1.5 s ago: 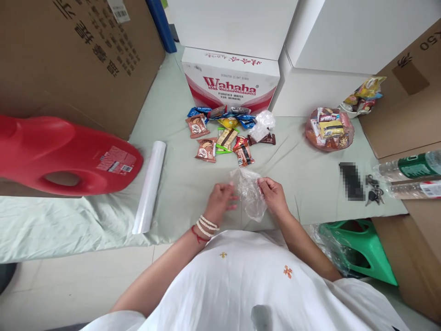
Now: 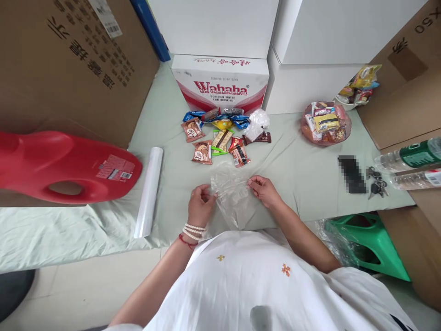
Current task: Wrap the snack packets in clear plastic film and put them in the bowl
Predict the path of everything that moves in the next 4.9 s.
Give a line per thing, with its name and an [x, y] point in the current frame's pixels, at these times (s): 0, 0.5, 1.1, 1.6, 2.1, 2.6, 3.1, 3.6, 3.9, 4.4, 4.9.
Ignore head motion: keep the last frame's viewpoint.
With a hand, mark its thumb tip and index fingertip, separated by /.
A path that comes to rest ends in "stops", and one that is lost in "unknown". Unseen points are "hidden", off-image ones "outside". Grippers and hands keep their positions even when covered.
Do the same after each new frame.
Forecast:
clear plastic film sheet: [232, 194] [234, 179] [233, 199] [235, 195] [244, 195] stops
orange snack packet with black stripe: [240, 155] [240, 155] [240, 155] [240, 155] [238, 156] [234, 137] [212, 158] [246, 144] [238, 118] [237, 117] [236, 186]
blue snack packet: [240, 120] [240, 120] [240, 120] [240, 120] [240, 120] [240, 120] [240, 120] [240, 120] [238, 120] [236, 121] [238, 151]
left hand: [216, 194]/[210, 190] [240, 183]/[236, 189] [206, 183]/[204, 185] [217, 191]/[220, 182] [235, 211]/[233, 191] [234, 211]/[232, 192] [233, 210]/[232, 192] [232, 210]/[232, 192] [233, 210]/[232, 192] [232, 209]/[232, 191] [234, 208]/[227, 186]
right hand: [247, 181]/[250, 185] [241, 193]/[240, 197] [260, 179]/[262, 176] [261, 184]/[261, 178] [237, 154]/[248, 149] [232, 141]/[229, 127] [218, 160]/[208, 148] [246, 144]/[245, 138] [238, 116]/[236, 112] [240, 126]/[234, 113] [241, 193]/[232, 178]

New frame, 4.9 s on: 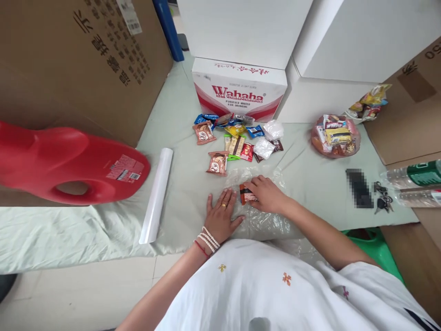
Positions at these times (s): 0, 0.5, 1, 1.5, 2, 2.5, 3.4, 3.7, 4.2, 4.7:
clear plastic film sheet: [258, 211] [258, 211] [258, 211] [255, 204] [243, 196] [258, 195] [251, 198] [254, 198] [253, 198] [252, 202]
orange snack packet with black stripe: [247, 193] [254, 200] [260, 201] [260, 201] [255, 198] [250, 199] [245, 204] [257, 202] [249, 202] [250, 213]
blue snack packet: [249, 158] [250, 195] [255, 195] [255, 195] [260, 206] [259, 202] [255, 198] [253, 196] [259, 203] [254, 201]
left hand: [242, 216]/[237, 193] [239, 214]/[234, 193] [231, 247]/[236, 223] [225, 223]/[235, 209] [209, 190]/[210, 197] [250, 223]/[250, 210] [235, 201]/[230, 202] [232, 196]/[229, 204] [234, 200]/[232, 199] [228, 210]/[240, 200]
right hand: [252, 201]/[243, 185] [257, 207]/[252, 192] [282, 235]/[276, 222] [278, 200]/[276, 204] [265, 194]/[261, 192] [264, 195]/[265, 201] [251, 204]/[249, 201] [259, 199]/[257, 198] [253, 207]/[259, 200] [255, 209]/[246, 197]

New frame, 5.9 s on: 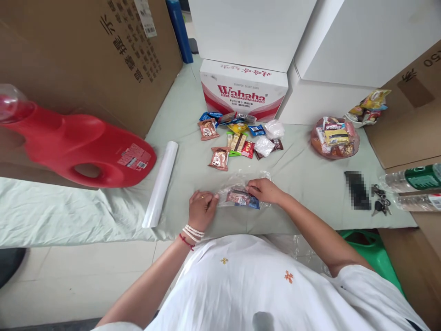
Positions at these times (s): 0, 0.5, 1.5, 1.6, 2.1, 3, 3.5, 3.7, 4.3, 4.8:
clear plastic film sheet: [239, 192] [247, 194] [241, 197] [239, 197] [239, 199] [254, 205] [244, 196] [239, 196] [242, 188] [315, 167]
orange snack packet with black stripe: [238, 197] [245, 202] [237, 196] [236, 196] [234, 198] [239, 192] [239, 191] [239, 195] hidden hidden
blue snack packet: [251, 201] [252, 205] [244, 197] [242, 197] [239, 196] [255, 206] [246, 206] [242, 206] [240, 187] [320, 166]
left hand: [216, 196]/[214, 206] [234, 207]/[244, 200] [221, 193]/[227, 188] [222, 190]/[223, 177] [216, 190]/[215, 191] [246, 202]/[252, 196] [245, 203]/[249, 203] [233, 195]/[234, 188] [251, 214]/[258, 210] [214, 214]/[220, 210]
right hand: [248, 188]/[250, 194] [248, 189]/[250, 194] [246, 209]/[234, 201] [246, 209]/[234, 200] [247, 208]/[232, 203] [265, 213]/[268, 206] [247, 190]/[247, 191] [243, 189]/[243, 190] [254, 192]/[251, 189] [326, 177]/[327, 171]

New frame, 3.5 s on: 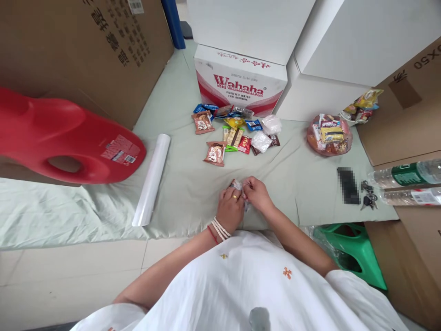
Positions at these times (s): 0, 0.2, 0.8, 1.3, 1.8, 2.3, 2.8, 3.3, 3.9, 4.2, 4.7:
clear plastic film sheet: [241, 192] [236, 192] [239, 184] [312, 164] [341, 128] hidden hidden hidden hidden hidden hidden
blue snack packet: [244, 202] [241, 202] [238, 183] [314, 164] [342, 127] [343, 127] stops
crumpled clear plastic film: [261, 142] [261, 142] [261, 142] [261, 142] [261, 142] [261, 142] [258, 141] [248, 182] [246, 189] [242, 190] [247, 189]
left hand: [242, 199]/[245, 199] [230, 191]/[231, 184] [248, 210]/[255, 206] [210, 210]/[217, 206] [206, 213]/[212, 208] [208, 213]/[213, 209] [207, 214]/[213, 211] [247, 186]/[243, 186] [248, 188]/[244, 189] [242, 185]/[239, 190] [240, 186]/[234, 190]
right hand: [244, 186]/[244, 187] [240, 185]/[239, 186] [252, 188]/[248, 185] [321, 173]/[322, 167] [343, 133]/[340, 133] [332, 123]/[328, 119] [262, 140]/[261, 139] [252, 179]/[250, 181] [248, 191]/[248, 193] [248, 192]/[250, 194] [260, 183]/[260, 187]

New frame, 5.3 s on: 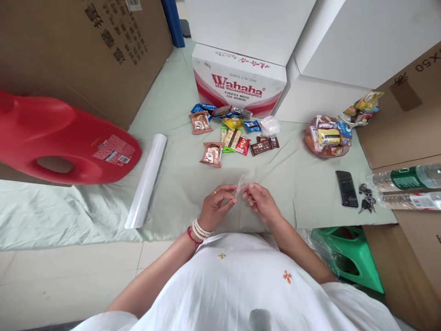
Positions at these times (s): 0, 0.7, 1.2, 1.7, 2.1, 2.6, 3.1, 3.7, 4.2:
crumpled clear plastic film: [243, 186] [239, 195] [246, 190] [235, 203] [237, 203] [232, 193] [246, 200] [253, 202] [253, 202]
dark brown snack packets: [265, 145] [265, 145] [265, 145] [265, 145] [265, 145] [265, 145] [265, 145] [256, 148] [267, 143]
left hand: [237, 199]/[234, 201] [233, 197]/[232, 200] [210, 179]/[210, 185] [213, 184]/[209, 188] [217, 191]/[214, 196] [186, 192]/[179, 180] [217, 181]/[218, 182] [229, 201]/[235, 189] [231, 204]/[234, 188]
right hand: [248, 185]/[247, 192] [242, 190]/[246, 196] [265, 194]/[267, 200] [268, 195]/[266, 195] [232, 191]/[234, 201] [253, 200]/[256, 204] [275, 203]/[276, 208] [265, 150]/[256, 142] [269, 151]/[272, 144]

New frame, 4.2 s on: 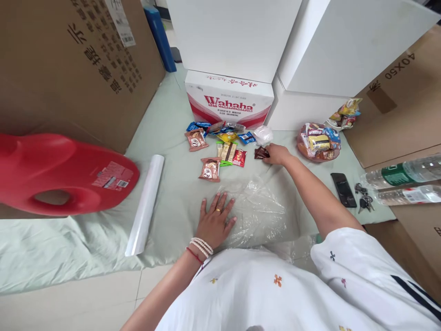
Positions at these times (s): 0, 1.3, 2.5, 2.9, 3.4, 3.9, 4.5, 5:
crumpled clear plastic film: [255, 211] [255, 211] [246, 201] [252, 201] [247, 204] [251, 206] [245, 209] [254, 204]
dark brown snack packets: [262, 153] [284, 206] [254, 209] [254, 209] [249, 207] [248, 208] [248, 209] [254, 205]
left hand: [233, 217]/[234, 200] [229, 217]/[222, 198] [217, 195]/[215, 197] [232, 208]/[240, 200] [242, 213]/[249, 212] [234, 191]/[233, 189] [225, 211]/[221, 210] [248, 208]/[251, 204]
right hand: [265, 160]/[267, 153] [282, 214]/[280, 204] [276, 202]/[273, 205] [255, 185]/[253, 171] [260, 212]/[246, 210] [258, 216]/[244, 216] [259, 214]/[245, 217] [263, 217]/[255, 213]

